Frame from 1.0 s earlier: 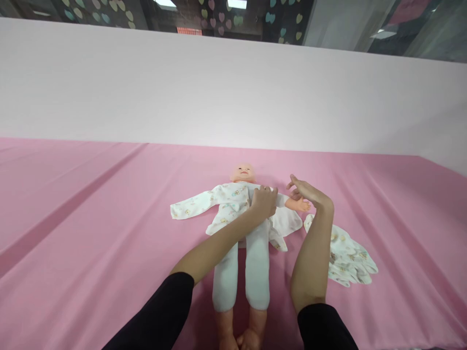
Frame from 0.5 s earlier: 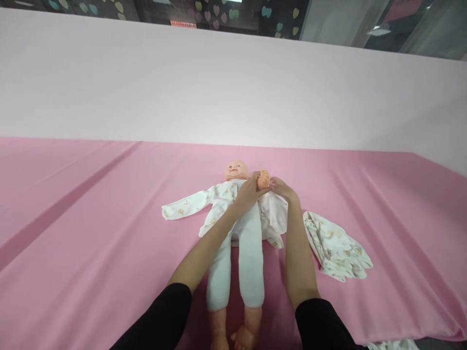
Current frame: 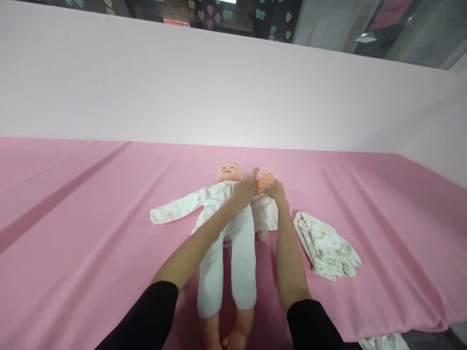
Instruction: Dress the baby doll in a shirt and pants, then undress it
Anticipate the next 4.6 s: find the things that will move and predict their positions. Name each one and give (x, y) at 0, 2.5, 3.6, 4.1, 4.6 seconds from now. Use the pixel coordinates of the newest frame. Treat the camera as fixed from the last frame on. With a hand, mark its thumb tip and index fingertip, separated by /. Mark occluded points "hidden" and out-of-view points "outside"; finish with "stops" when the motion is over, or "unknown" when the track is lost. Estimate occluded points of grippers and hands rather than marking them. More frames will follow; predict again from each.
baby doll: (233, 229) (221, 226) stops
white patterned baby shirt: (216, 199) (208, 221) (206, 198) (187, 207) (189, 207)
left hand: (263, 189)/(258, 172) (219, 196)/(210, 194) (231, 199)/(227, 181) (145, 194)/(145, 184) (202, 279)/(202, 241)
right hand: (264, 188)/(265, 187) (228, 202)/(232, 194) (227, 177)/(223, 171) (285, 210)/(281, 210) (232, 280)/(244, 246)

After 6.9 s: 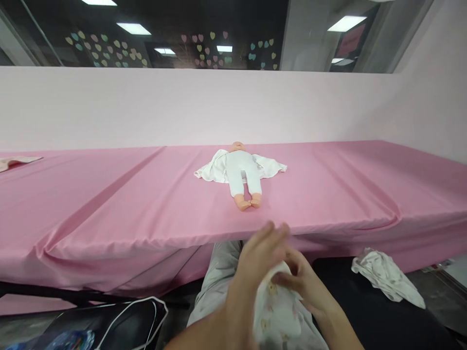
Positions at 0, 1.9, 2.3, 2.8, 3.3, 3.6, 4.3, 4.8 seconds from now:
white patterned baby pants: (276, 311) (249, 303) (264, 248) (251, 217) (299, 209) (278, 208) (271, 177) (258, 214)
left hand: (284, 276)/(274, 234) (252, 275)/(263, 273) (230, 228)/(238, 232) (229, 159)/(233, 181) (283, 222)/(286, 201) (264, 176)/(256, 191) (252, 153)/(243, 156) (269, 174)/(261, 183)
right hand: (271, 275)/(267, 248) (267, 270)/(262, 267) (296, 212)/(292, 213) (301, 183)/(284, 198) (299, 169)/(288, 176) (292, 166)/(288, 175) (275, 151)/(288, 152) (269, 201)/(270, 201)

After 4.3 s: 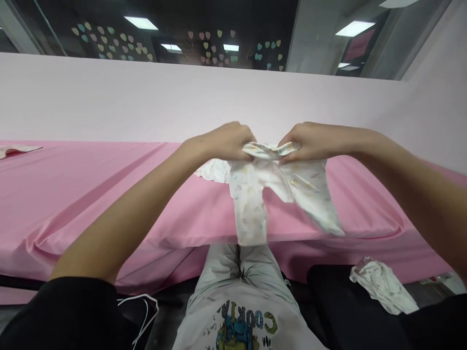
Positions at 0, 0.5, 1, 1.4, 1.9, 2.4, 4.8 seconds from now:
white patterned baby pants: (274, 182) (258, 220) (266, 206) (263, 196) (255, 197) (263, 199) (237, 210)
left hand: (255, 157)/(245, 159) (272, 179)/(263, 188) (251, 201)/(250, 201) (243, 174)/(250, 168) (244, 183)/(252, 177) (255, 197)/(260, 183) unknown
right hand: (279, 155)/(293, 157) (271, 208)/(271, 207) (263, 195)/(260, 191) (264, 162)/(257, 165) (264, 200)/(255, 192) (267, 188)/(265, 186) (227, 189)/(231, 171)

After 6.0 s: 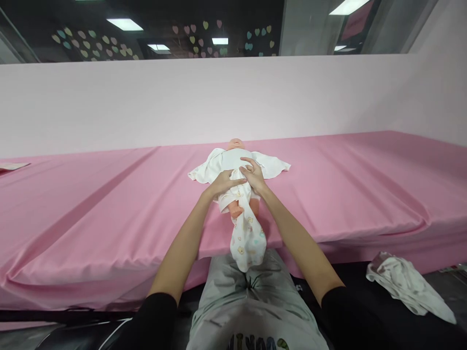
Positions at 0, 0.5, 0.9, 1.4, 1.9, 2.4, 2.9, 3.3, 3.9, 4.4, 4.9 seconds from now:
white patterned baby pants: (244, 212) (241, 200) (241, 195) (242, 195) (240, 194) (236, 193) stops
left hand: (243, 179)/(241, 176) (234, 171)/(237, 171) (227, 167)/(230, 167) (236, 182)/(238, 177) (237, 182)/(241, 179) (234, 175)/(240, 177) (231, 175)/(233, 169) (236, 184)/(239, 175) (234, 180)/(239, 175) (237, 189)/(240, 177) (237, 187)/(240, 176)
right hand: (239, 166)/(240, 159) (241, 167)/(239, 169) (236, 177)/(235, 175) (240, 172)/(241, 169) (241, 168)/(235, 174) (239, 177)/(237, 173) (236, 181)/(235, 175) (240, 177)/(237, 173) (239, 178)/(239, 173) (249, 180)/(243, 175) (240, 179)/(237, 173)

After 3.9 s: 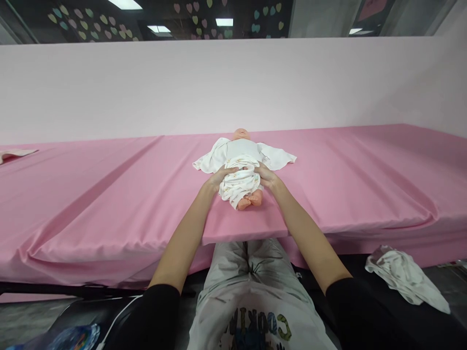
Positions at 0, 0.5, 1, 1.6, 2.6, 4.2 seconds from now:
left hand: (240, 169)/(245, 165) (242, 178)/(245, 167) (243, 177)/(245, 166) (242, 174)/(244, 167) (241, 172)/(243, 167) (244, 166)/(243, 166)
right hand: (245, 168)/(244, 163) (255, 170)/(249, 165) (245, 169)/(242, 163) (243, 170)/(241, 161) (261, 183)/(250, 176) unknown

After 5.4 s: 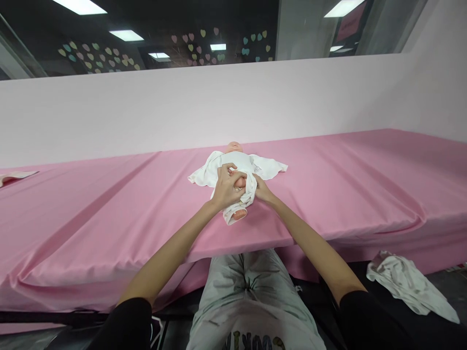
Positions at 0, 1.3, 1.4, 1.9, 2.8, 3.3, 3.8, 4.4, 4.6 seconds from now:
baby doll: (238, 165) (230, 165) (229, 167) (230, 161) (228, 151) stops
white patterned baby pants: (243, 197) (243, 199) (246, 195) (235, 194) (239, 192) (239, 187) (239, 189) (239, 187) (240, 192)
left hand: (245, 186)/(247, 177) (240, 188)/(239, 191) (245, 194)/(244, 197) (267, 202)/(262, 204) (236, 180)/(230, 180) (235, 164)/(232, 172) (230, 166)/(222, 171) (226, 173)/(219, 175) (221, 176)/(213, 173)
right hand: (244, 187)/(242, 177) (253, 185)/(262, 183) (253, 180)/(258, 176) (247, 176)/(245, 179) (239, 167)/(241, 170) (234, 169)/(243, 171) (239, 175)/(250, 172) (243, 166)/(254, 168) (248, 172)/(255, 173)

